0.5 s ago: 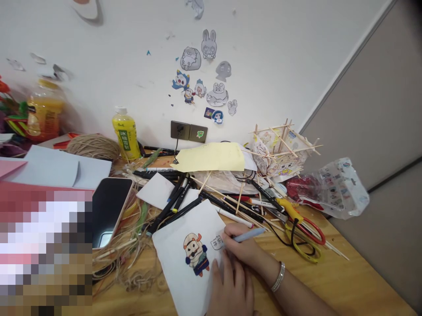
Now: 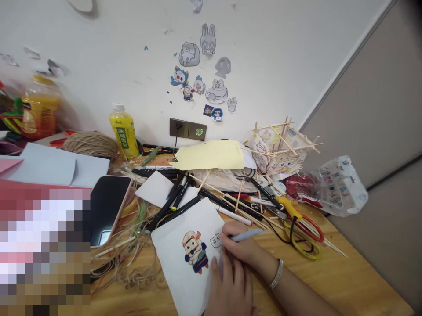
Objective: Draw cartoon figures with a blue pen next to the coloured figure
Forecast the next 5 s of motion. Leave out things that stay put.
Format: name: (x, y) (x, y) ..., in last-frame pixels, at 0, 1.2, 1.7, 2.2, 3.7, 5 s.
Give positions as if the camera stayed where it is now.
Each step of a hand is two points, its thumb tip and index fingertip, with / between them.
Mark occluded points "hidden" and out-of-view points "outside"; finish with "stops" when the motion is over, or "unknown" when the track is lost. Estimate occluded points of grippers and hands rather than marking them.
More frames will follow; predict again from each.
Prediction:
light blue pen: (241, 237) (253, 223) (248, 223) (238, 229) stops
right hand: (222, 234)/(233, 242) (232, 208)/(232, 215) (227, 214)/(226, 220) (218, 229)/(227, 240) stops

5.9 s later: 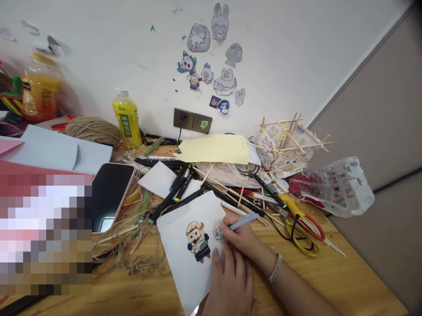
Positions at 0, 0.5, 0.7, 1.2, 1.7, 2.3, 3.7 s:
light blue pen: (239, 223) (239, 223) (239, 222) (249, 217) (243, 221) stops
right hand: (219, 224)/(230, 234) (220, 223)/(230, 233) (221, 223)/(231, 233) (227, 217)/(233, 227) (223, 222)/(232, 232) stops

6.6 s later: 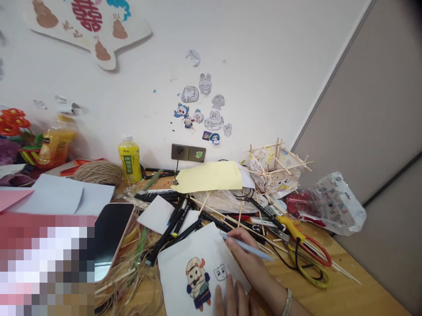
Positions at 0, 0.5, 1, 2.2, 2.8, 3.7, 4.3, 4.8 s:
light blue pen: (247, 247) (244, 248) (239, 257) (238, 260) stops
right hand: (228, 237)/(228, 238) (224, 242)/(224, 244) (220, 253)/(228, 268) (219, 256)/(226, 270) (218, 258)/(225, 270) stops

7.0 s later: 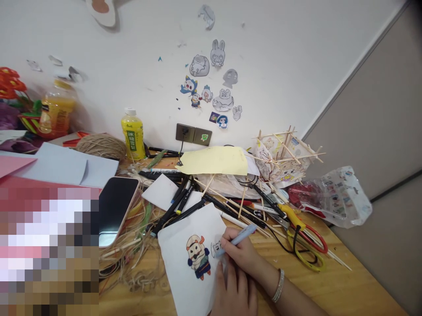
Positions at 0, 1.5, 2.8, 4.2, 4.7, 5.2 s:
left hand: (249, 291)/(249, 276) (244, 286)/(246, 272) (258, 313)/(247, 273) stops

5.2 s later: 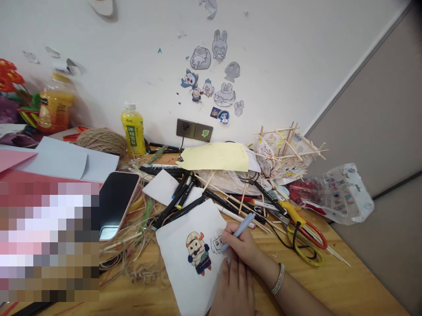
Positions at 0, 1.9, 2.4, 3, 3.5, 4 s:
light blue pen: (238, 233) (259, 219) (249, 219) (243, 225) (239, 228) (240, 230)
left hand: (257, 304)/(248, 267) (244, 272)/(246, 266) unknown
right hand: (221, 233)/(230, 244) (235, 210)/(236, 215) (228, 214)/(230, 219) (223, 224)/(226, 229) (220, 228)/(227, 237) (220, 228)/(226, 238)

